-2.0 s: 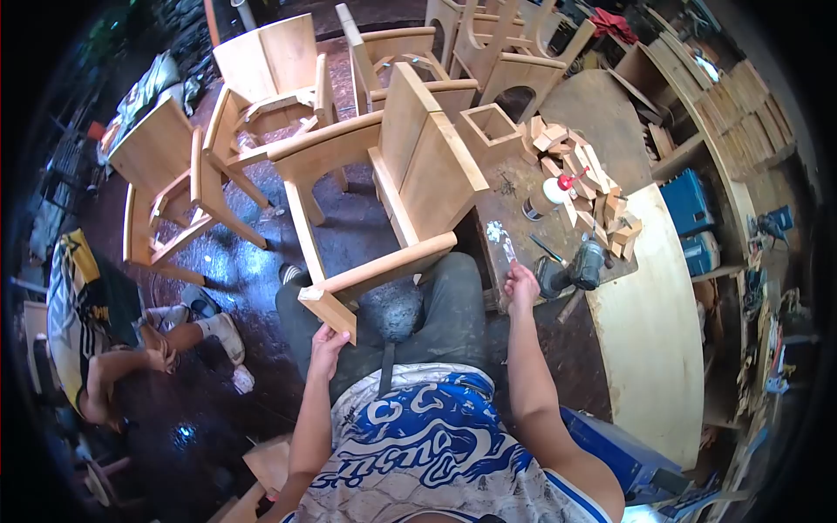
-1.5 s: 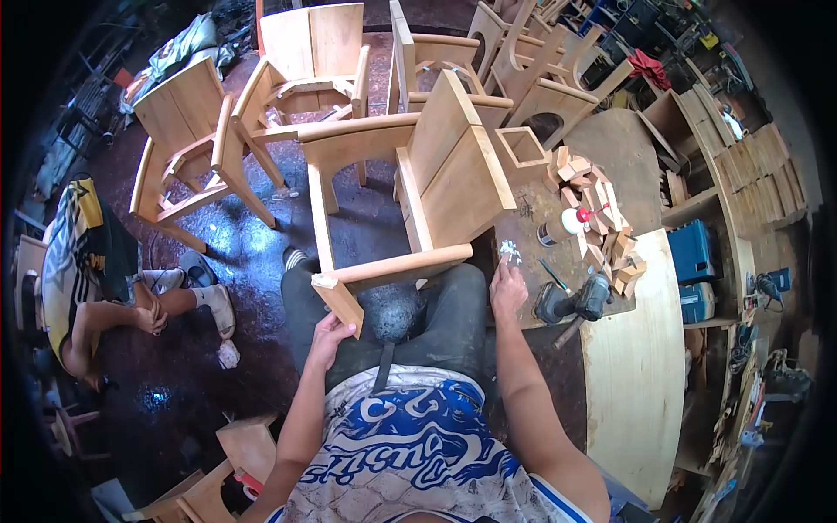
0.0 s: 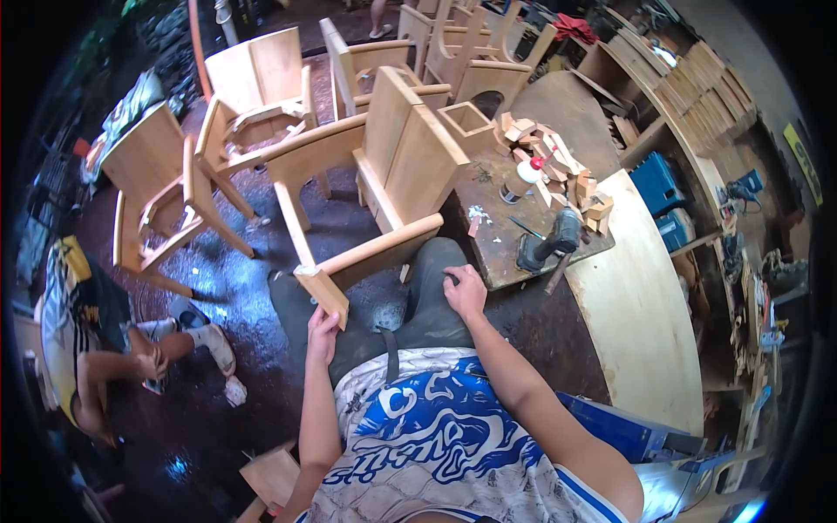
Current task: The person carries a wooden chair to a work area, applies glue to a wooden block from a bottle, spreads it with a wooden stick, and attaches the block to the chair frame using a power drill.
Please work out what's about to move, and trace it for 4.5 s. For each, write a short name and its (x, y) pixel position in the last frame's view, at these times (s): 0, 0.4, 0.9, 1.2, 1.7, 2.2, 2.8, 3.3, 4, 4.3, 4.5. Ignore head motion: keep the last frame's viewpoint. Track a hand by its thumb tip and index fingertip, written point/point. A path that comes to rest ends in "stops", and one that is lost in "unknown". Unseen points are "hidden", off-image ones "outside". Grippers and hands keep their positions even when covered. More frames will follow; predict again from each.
wooden armchair frame: (379, 191) (379, 191) (379, 191) (379, 191) (379, 191) (379, 191) (375, 190) (369, 190) (369, 179) (365, 178) (362, 179)
angled wooden block: (323, 294) (326, 298) (344, 288) (337, 280) (360, 276) (377, 277) (460, 106) (451, 112) (490, 144) (498, 159) (493, 160)
left hand: (337, 314)/(334, 296) (337, 319)/(333, 300) (357, 311)/(350, 294) (330, 306)/(366, 282) (341, 309)/(382, 286) (346, 301)/(398, 292) (295, 223)/(293, 234) (287, 216)/(295, 224) (280, 220)/(292, 225) (269, 222)/(285, 223) (270, 223)/(285, 227)
right hand: (449, 280)/(448, 272) (444, 282)/(441, 276) (444, 279)/(442, 274) (443, 273)/(441, 268) (388, 283)/(363, 286) (400, 280)/(376, 283) (471, 97)/(459, 95) (453, 100)/(447, 101) (495, 134)/(488, 129) (506, 152)/(493, 143) (502, 155)/(488, 144)

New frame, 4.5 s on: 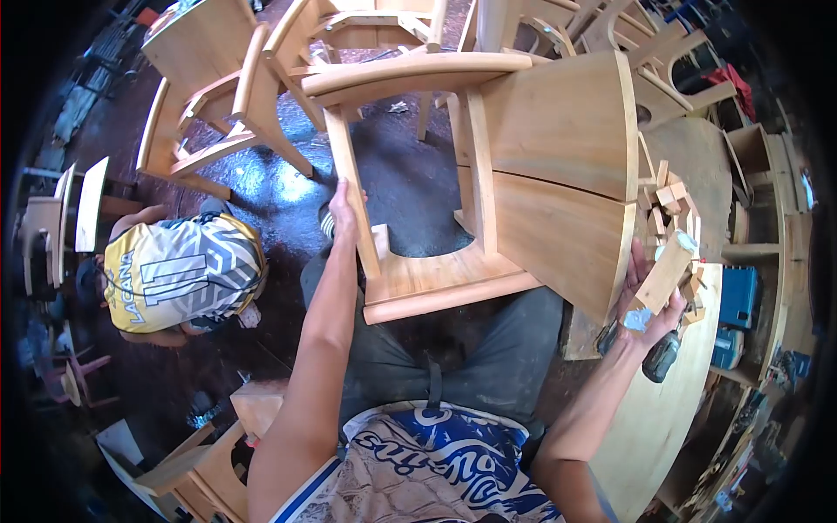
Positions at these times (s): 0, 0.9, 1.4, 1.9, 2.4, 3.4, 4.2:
wooden armchair frame: (484, 173) (487, 202) (486, 211) stops
angled wooden block: (660, 280) (652, 367) (409, 280) (407, 279) stops
left hand: (341, 179)/(358, 187) (363, 229)/(362, 224) (349, 277)/(336, 256) (340, 267)/(338, 261) (347, 265)/(343, 260) (358, 269)/(352, 251) (357, 268)/(352, 250)
right hand: (676, 290)/(664, 248) (661, 383)/(658, 325) (415, 288)/(419, 271) (411, 284)/(412, 271) stops

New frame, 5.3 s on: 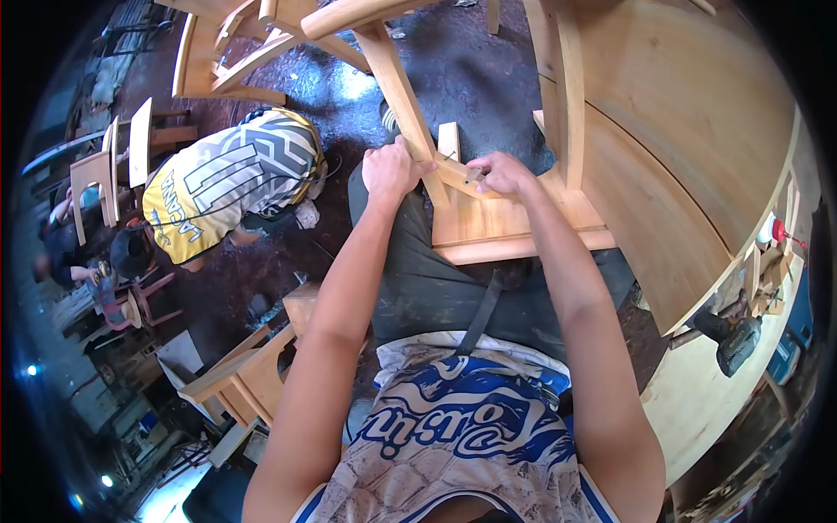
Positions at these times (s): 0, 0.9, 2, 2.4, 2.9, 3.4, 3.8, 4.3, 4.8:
left hand: (433, 166)/(401, 148) (435, 166)/(401, 151) (435, 166)/(403, 151) (435, 166)/(403, 149) (434, 167)/(400, 151) (455, 166)/(406, 157) (467, 169)/(408, 177) (469, 170)/(433, 177) (468, 173)/(420, 176)
right hand: (478, 190)/(466, 168) (484, 193)/(467, 167) (484, 193)/(467, 167) (483, 193)/(467, 166) (485, 192)/(468, 168) (486, 193)/(479, 172) (489, 185)/(475, 172) (509, 211)/(510, 171) (714, 334)/(726, 335)

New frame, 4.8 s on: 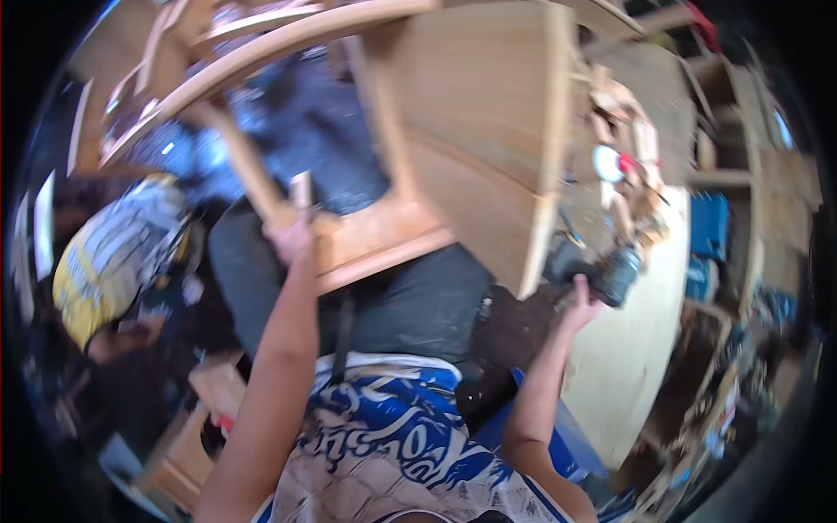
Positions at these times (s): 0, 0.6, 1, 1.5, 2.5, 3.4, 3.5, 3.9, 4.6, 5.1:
wooden armchair frame: (391, 128) (379, 115) (374, 103) (375, 99) hidden (387, 107) stops
cordless power drill: (613, 277) (589, 370) (348, 184) (341, 170) (342, 170) (350, 160) (350, 159) (350, 160) (348, 163) (350, 167)
right hand: (586, 279)/(603, 275) (585, 384)/(586, 335) (352, 183)/(344, 183) (344, 170)/(340, 177) (347, 171)/(340, 177) (348, 167)/(344, 174) (347, 167)/(345, 173) (347, 166)/(347, 172) (347, 172)/(345, 177) (349, 177)/(347, 181)

